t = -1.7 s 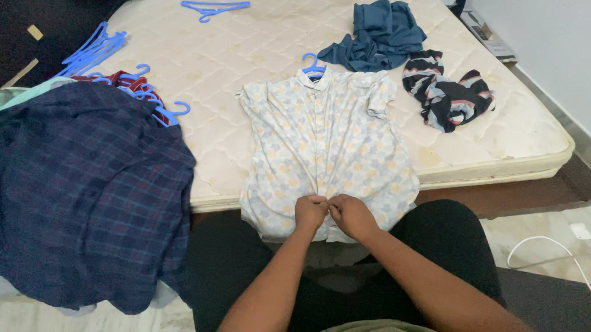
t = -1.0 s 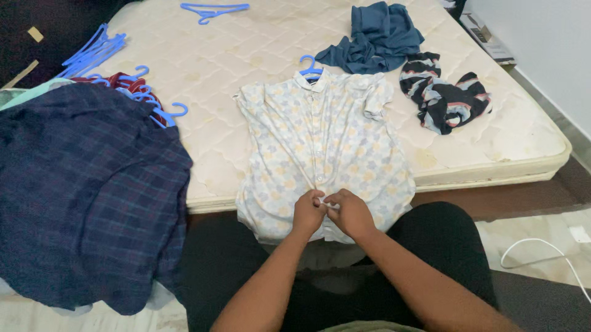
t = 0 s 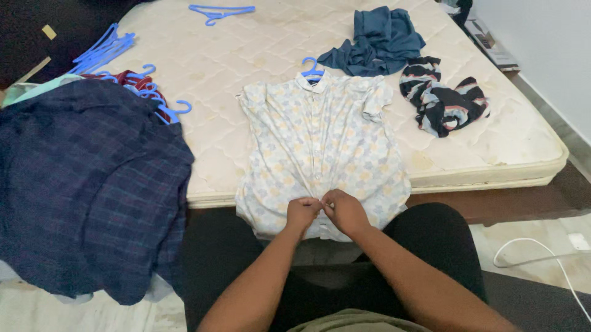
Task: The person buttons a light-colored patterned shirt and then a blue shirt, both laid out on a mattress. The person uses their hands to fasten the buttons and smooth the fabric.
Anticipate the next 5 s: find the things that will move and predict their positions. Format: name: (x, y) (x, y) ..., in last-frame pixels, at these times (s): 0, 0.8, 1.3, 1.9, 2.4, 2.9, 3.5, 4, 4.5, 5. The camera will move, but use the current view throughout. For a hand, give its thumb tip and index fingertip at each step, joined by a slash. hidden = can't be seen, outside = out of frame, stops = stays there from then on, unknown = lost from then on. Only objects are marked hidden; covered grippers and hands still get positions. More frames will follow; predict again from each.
left hand: (321, 203)/(321, 205) (321, 201)/(321, 202) (321, 200)/(321, 201) (323, 201)/(322, 203) (321, 200)/(320, 200) (321, 202)/(319, 197) (312, 223)/(310, 216) (319, 220)/(306, 204) (314, 210)/(310, 209) (325, 221)/(326, 220)
right hand: (323, 206)/(326, 201) (324, 205)/(327, 200) (325, 204)/(328, 199) (325, 205)/(331, 202) (325, 202)/(326, 201) (325, 202)/(327, 199) (338, 194)/(335, 195) (343, 201)/(343, 187) (359, 213)/(364, 212) (364, 230)/(367, 228)

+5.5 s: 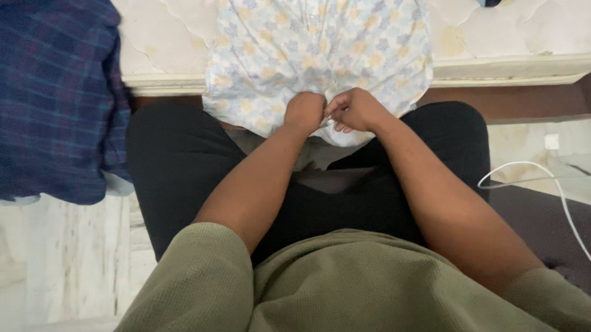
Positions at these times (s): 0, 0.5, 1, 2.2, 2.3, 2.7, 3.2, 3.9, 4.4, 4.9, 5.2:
light patterned shirt: (317, 41) (321, 13) (327, 18) (328, 6) (330, 8) (328, 8) (329, 9) (331, 2) outside stops
left hand: (318, 110)/(319, 110) (323, 100)/(321, 101) (327, 104)/(324, 106) (314, 95)/(313, 88) (316, 94)/(314, 90) (318, 94)/(315, 87) (323, 93)/(319, 85) (323, 87)/(319, 90) (320, 83)/(315, 87) (320, 84)/(317, 84) (320, 88)/(325, 85)
right hand: (336, 115)/(330, 115) (334, 104)/(330, 92) (341, 105)/(337, 100) (324, 107)/(331, 98) (324, 104)/(331, 95) (326, 103)/(327, 97) (328, 100)/(332, 94) (329, 93)/(328, 90) (329, 91)/(327, 89) (330, 86)/(329, 83) (333, 85)/(329, 79)

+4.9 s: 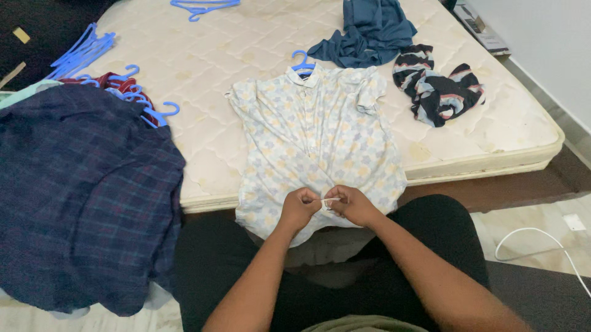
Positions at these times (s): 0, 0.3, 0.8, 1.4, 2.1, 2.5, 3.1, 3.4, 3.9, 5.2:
light patterned shirt: (318, 146) (315, 145) (318, 148) (315, 158) (313, 156) (310, 160) (310, 160) (319, 166) (315, 180) (309, 193)
blue plastic hanger: (303, 65) (303, 65) (303, 65) (303, 65) (303, 65) (303, 65) (298, 66) (308, 74) (301, 94) (303, 121)
left hand: (320, 203)/(318, 203) (321, 206)/(324, 203) (327, 214)/(327, 210) (257, 195)/(239, 194) (245, 188)/(243, 189) (231, 204)/(227, 204) (243, 185)/(237, 185) (239, 205)/(237, 199) (254, 196)/(254, 186) (203, 178)/(183, 176)
right hand: (328, 204)/(327, 201) (330, 203)/(327, 199) (333, 204)/(329, 196) (390, 182)/(412, 178) (402, 172)/(413, 162) (407, 175)/(415, 185) (394, 174)/(399, 165) (417, 188)/(421, 189) (391, 193)/(382, 183) (415, 162)/(449, 149)

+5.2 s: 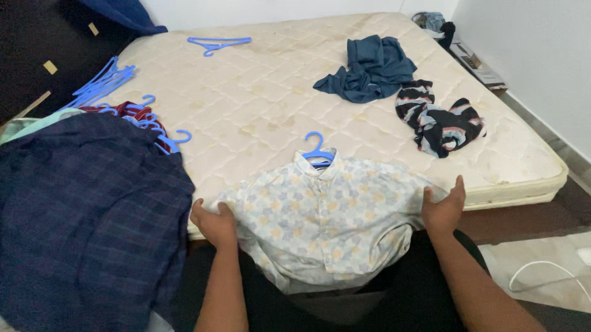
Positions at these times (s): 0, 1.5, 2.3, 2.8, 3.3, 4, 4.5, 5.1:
light patterned shirt: (321, 221) (324, 225) (322, 222) (322, 224) (328, 240) (329, 252) (330, 255) (328, 245)
blue plastic hanger: (317, 152) (319, 155) (319, 155) (319, 155) (322, 180) (323, 196) (341, 210) (320, 191)
left hand: (220, 205)/(201, 203) (235, 210)/(228, 221) (243, 202)/(229, 183) (285, 222)/(284, 209) (273, 249)/(270, 244) (283, 225)/(282, 217) (287, 223)/(286, 217) (272, 209)/(265, 203)
right hand: (426, 192)/(460, 180) (406, 205)/(423, 195) (383, 215)/(387, 190) (392, 214)/(386, 202) (404, 222)/(405, 223) (378, 230)/(378, 212) (377, 227)/(379, 209) (388, 207)/(398, 197)

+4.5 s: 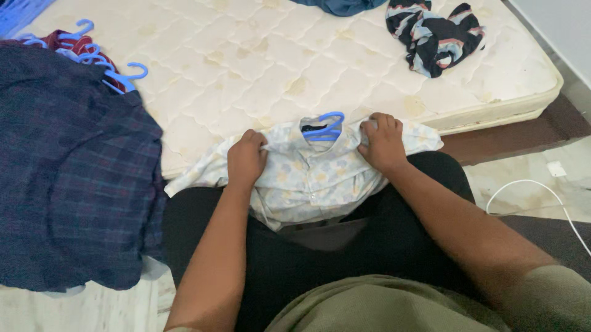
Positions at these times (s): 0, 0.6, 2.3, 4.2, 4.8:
light patterned shirt: (312, 180) (311, 159) outside (97, 164) (11, 160)
blue plastic hanger: (323, 132) (298, 111) hidden hidden hidden
left hand: (264, 150)/(263, 144) (245, 135)/(236, 129) unknown
right hand: (361, 147)/(364, 128) (374, 124)/(385, 112) (331, 112)/(339, 99) (260, 77)/(280, 51) (266, 71)/(285, 51)

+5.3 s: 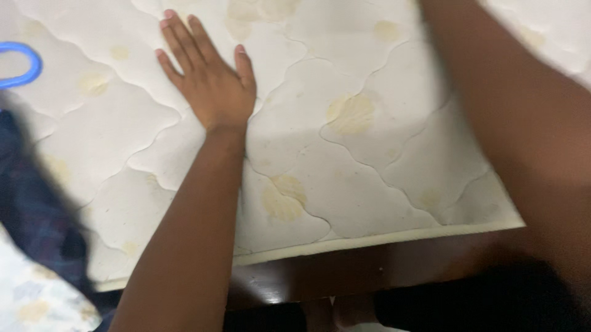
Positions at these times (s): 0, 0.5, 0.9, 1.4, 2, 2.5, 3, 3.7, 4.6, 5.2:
teal blue shirt: hidden hidden outside outside (450, 252) (553, 325) (572, 327) (570, 297) hidden outside
left hand: (237, 48)/(185, 17) (238, 40)/(188, 10) (288, 143)/(242, 105) outside/(322, 280) (290, 276)/(291, 248) outside outside outside unknown

